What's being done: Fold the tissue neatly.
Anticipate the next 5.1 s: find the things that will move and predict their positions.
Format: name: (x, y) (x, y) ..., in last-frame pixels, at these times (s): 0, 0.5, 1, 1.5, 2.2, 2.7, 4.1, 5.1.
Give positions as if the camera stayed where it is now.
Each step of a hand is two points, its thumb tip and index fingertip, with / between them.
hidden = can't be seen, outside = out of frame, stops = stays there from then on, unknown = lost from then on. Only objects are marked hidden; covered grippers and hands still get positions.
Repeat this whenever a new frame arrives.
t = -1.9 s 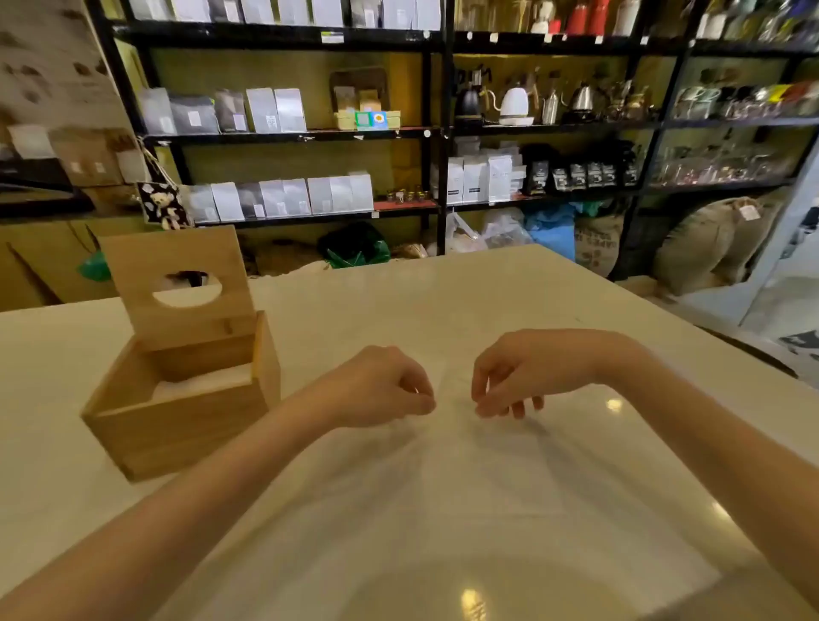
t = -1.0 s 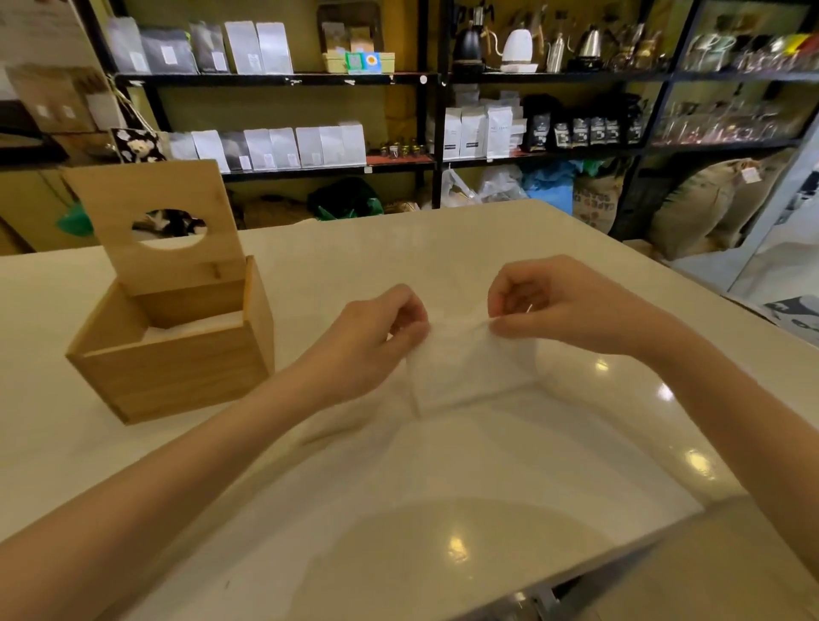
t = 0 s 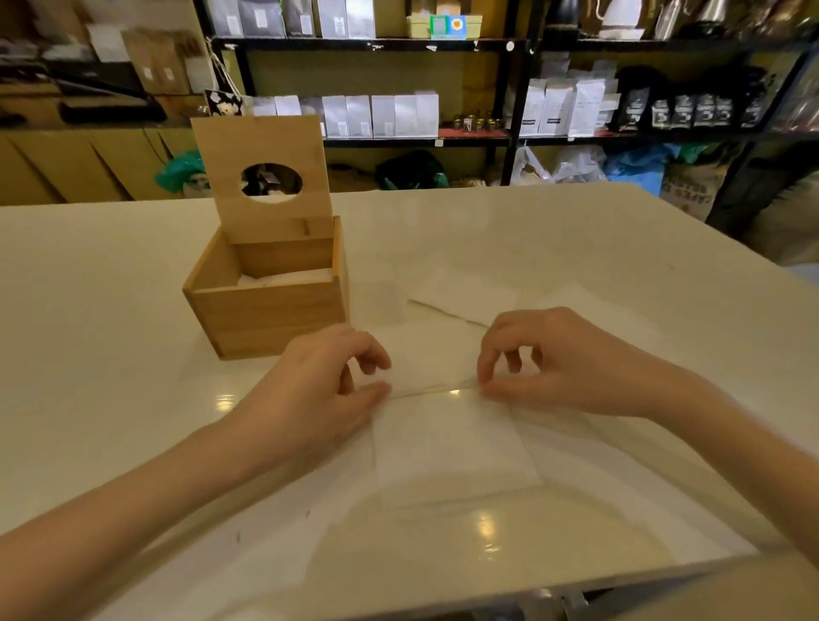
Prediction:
white folded tissue: (429, 357) (429, 357) (439, 348) (488, 354) (451, 449) (451, 450) (451, 450) hidden
white folded tissue: (461, 297) (461, 297) (461, 297) (461, 297) (461, 297) (461, 297) (495, 322) (435, 442)
left hand: (393, 384)/(401, 367) (366, 337)/(381, 308) (392, 315)/(386, 316) (405, 310)/(419, 318) (396, 407)/(402, 408) (457, 257)/(471, 235) (424, 282)/(434, 297) (455, 368)/(450, 357)
right hand: (477, 388)/(478, 386) (444, 317)/(431, 308) (462, 307)/(454, 304) (538, 289)/(517, 284) (484, 401)/(490, 401) (509, 268)/(515, 220) (534, 270)/(529, 269) (520, 364)/(513, 364)

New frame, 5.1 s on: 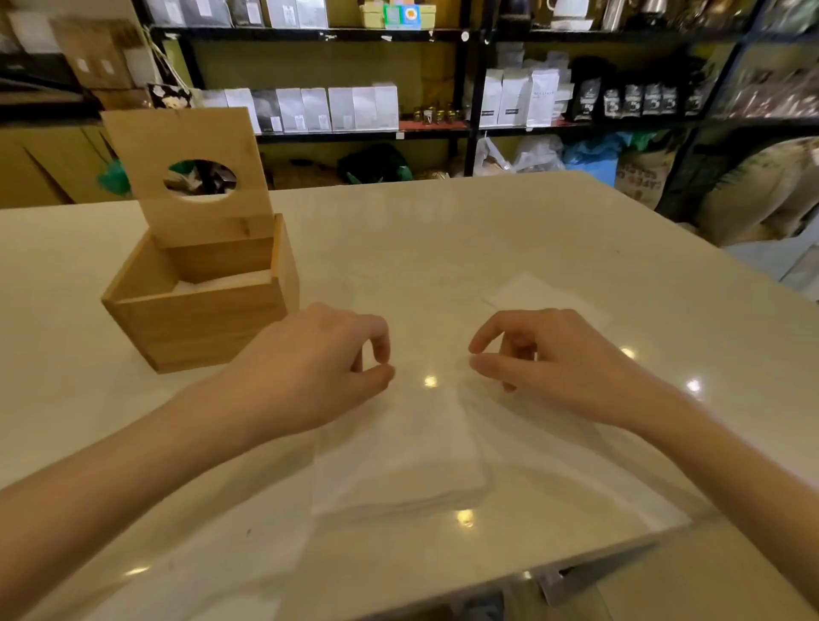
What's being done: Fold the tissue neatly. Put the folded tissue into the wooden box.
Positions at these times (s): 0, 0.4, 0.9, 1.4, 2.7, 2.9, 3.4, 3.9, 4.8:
white folded tissue: (544, 298) (544, 298) (553, 308) (542, 284) (390, 449) (392, 451) (391, 465) (312, 389) (186, 247)
left hand: (404, 365)/(401, 354) (533, 269)/(547, 251) (531, 277)/(538, 272) (495, 252)/(495, 246) (344, 397)/(355, 358) (344, 413)/(361, 355) (355, 423)/(361, 404) (297, 385)/(306, 367) (187, 248)/(167, 246)
right hand: (470, 357)/(465, 357) (590, 291)/(586, 263) (595, 294)/(587, 293) (574, 253)/(573, 252) (440, 385)/(439, 358) (441, 397)/(421, 361) (435, 412)/(429, 397) (379, 347)/(386, 344) (257, 232)/(266, 234)

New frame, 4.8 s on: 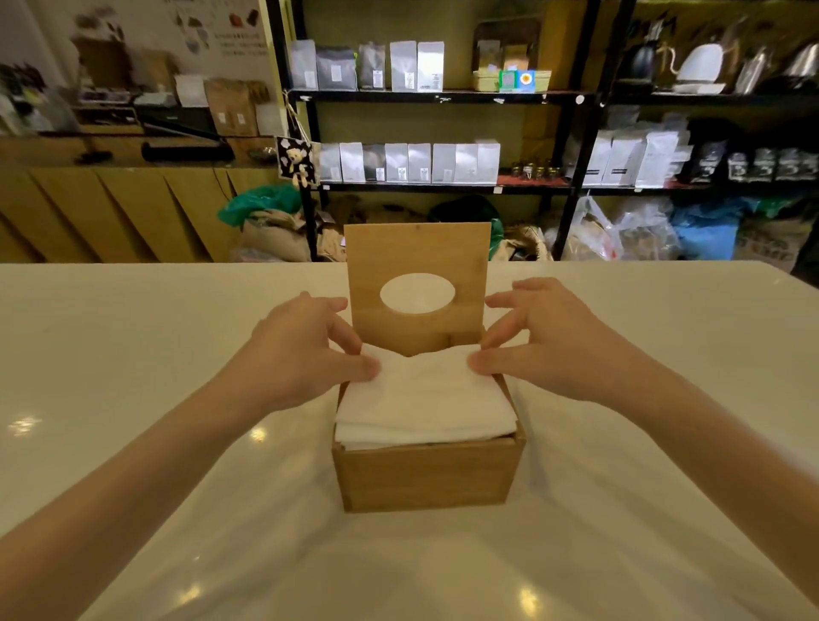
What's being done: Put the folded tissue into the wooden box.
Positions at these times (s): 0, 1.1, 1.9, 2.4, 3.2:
white folded tissue: (425, 397) (419, 414) (425, 415) (427, 451) (427, 451)
left hand: (384, 365)/(371, 368) (369, 361)/(376, 388) (414, 369)/(368, 433) (419, 377)/(385, 309) outside
right hand: (464, 355)/(465, 353) (451, 366)/(443, 399) (434, 339)/(458, 436) (471, 367)/(454, 329) outside

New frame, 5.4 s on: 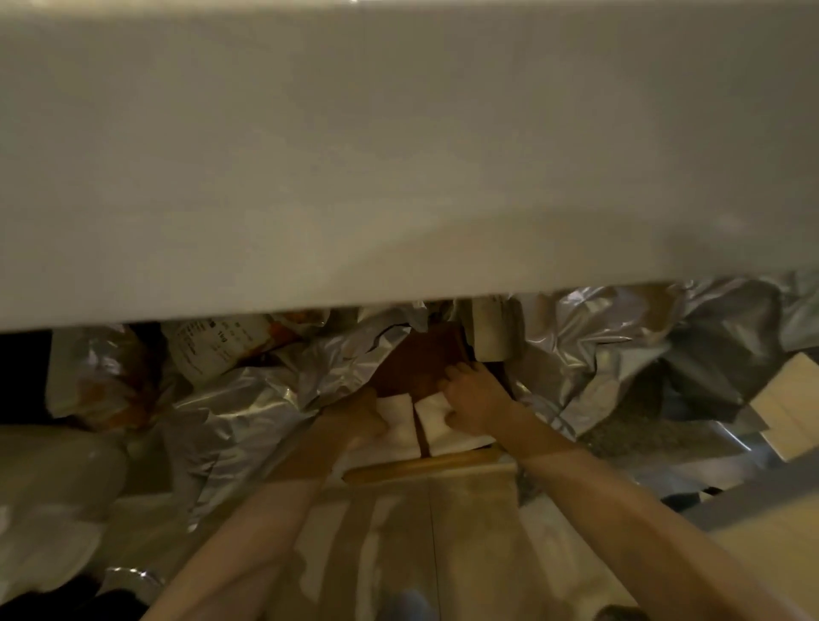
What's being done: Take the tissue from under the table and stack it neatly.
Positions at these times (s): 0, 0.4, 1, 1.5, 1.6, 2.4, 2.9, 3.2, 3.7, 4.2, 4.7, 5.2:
stack of white tissues: hidden (410, 431) hidden hidden outside outside stops
stack of white tissues: (450, 425) (472, 428) hidden hidden hidden outside hidden hidden hidden hidden outside outside
right hand: (450, 410)/(441, 380) (486, 401)/(462, 385) unknown

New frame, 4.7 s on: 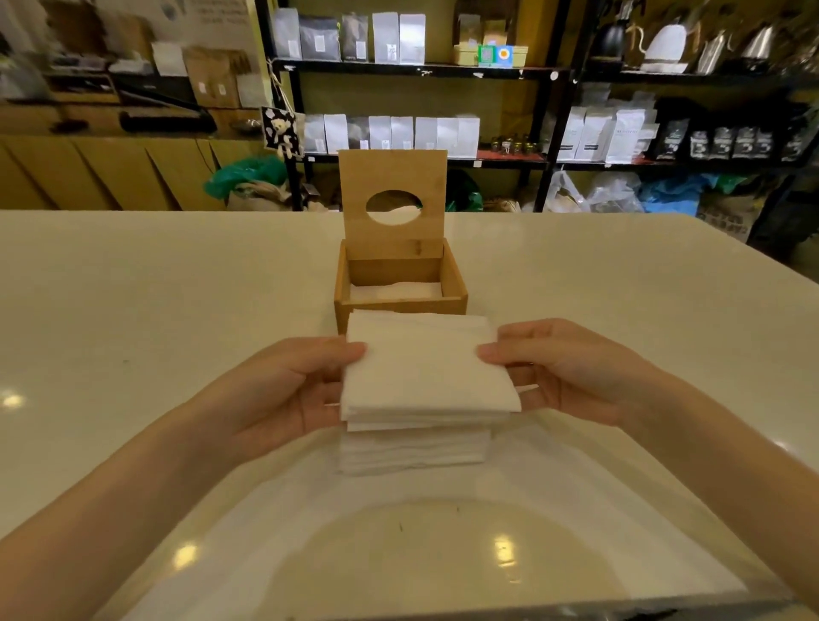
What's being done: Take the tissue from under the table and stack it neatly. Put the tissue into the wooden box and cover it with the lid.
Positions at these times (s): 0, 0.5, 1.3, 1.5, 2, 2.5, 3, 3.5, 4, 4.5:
stack of white tissues: (413, 448) (413, 448) (412, 456) (411, 462) (407, 425) (408, 299) (393, 248) (399, 283) (400, 298) hidden
stack of white tissues: (426, 366) (411, 397) (413, 406) (412, 408) (411, 418) (414, 298) (399, 218) (402, 264) (404, 284) (399, 296)
left hand: (366, 358)/(395, 356) (364, 401)/(356, 414) (377, 409)/(380, 364) (381, 415)/(373, 371) (377, 428)/(368, 383) (360, 323)/(375, 287) (372, 197)/(362, 207) (373, 258)/(358, 267) (378, 284)/(360, 287) (380, 297)/(350, 302)
right hand: (481, 361)/(459, 357) (448, 391)/(453, 387) (443, 415)/(438, 375) (444, 416)/(444, 377) (450, 421)/(443, 375) (474, 312)/(440, 281) (435, 206)/(431, 219) (425, 258)/(417, 260) (429, 274)/(430, 279) (424, 282)/(438, 301)

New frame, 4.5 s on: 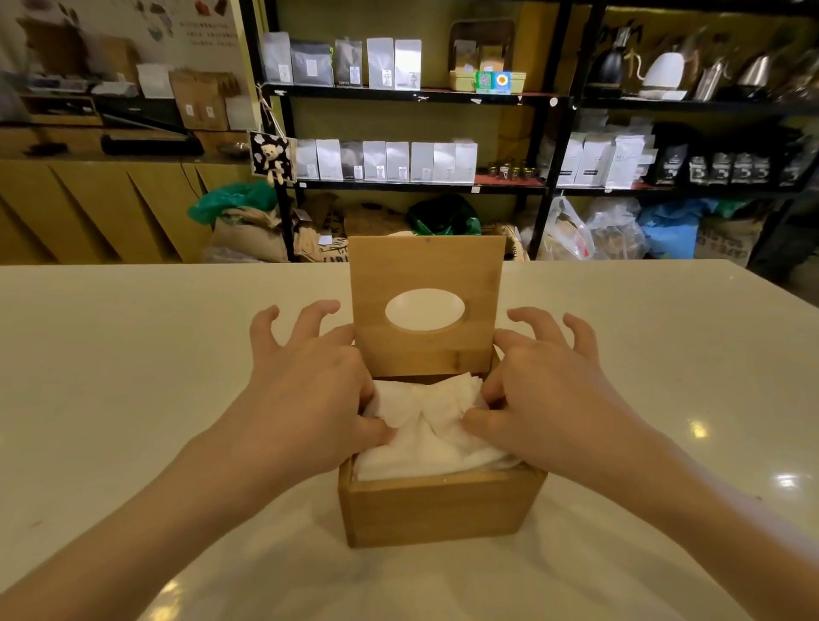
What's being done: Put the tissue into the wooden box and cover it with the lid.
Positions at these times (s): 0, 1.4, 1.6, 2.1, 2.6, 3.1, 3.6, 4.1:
left hand: (398, 418)/(359, 431) (410, 459)/(395, 385) (406, 434)/(392, 384) (369, 446)/(354, 410) (385, 454)/(359, 414) (428, 436)/(412, 394) (431, 335)/(413, 322) (432, 267)/(424, 183)
right hand: (460, 402)/(478, 423) (462, 448)/(448, 389) (470, 405)/(453, 379) (479, 457)/(479, 408) (460, 463)/(452, 407) (426, 440)/(427, 382) (468, 302)/(483, 280) (429, 275)/(445, 172)

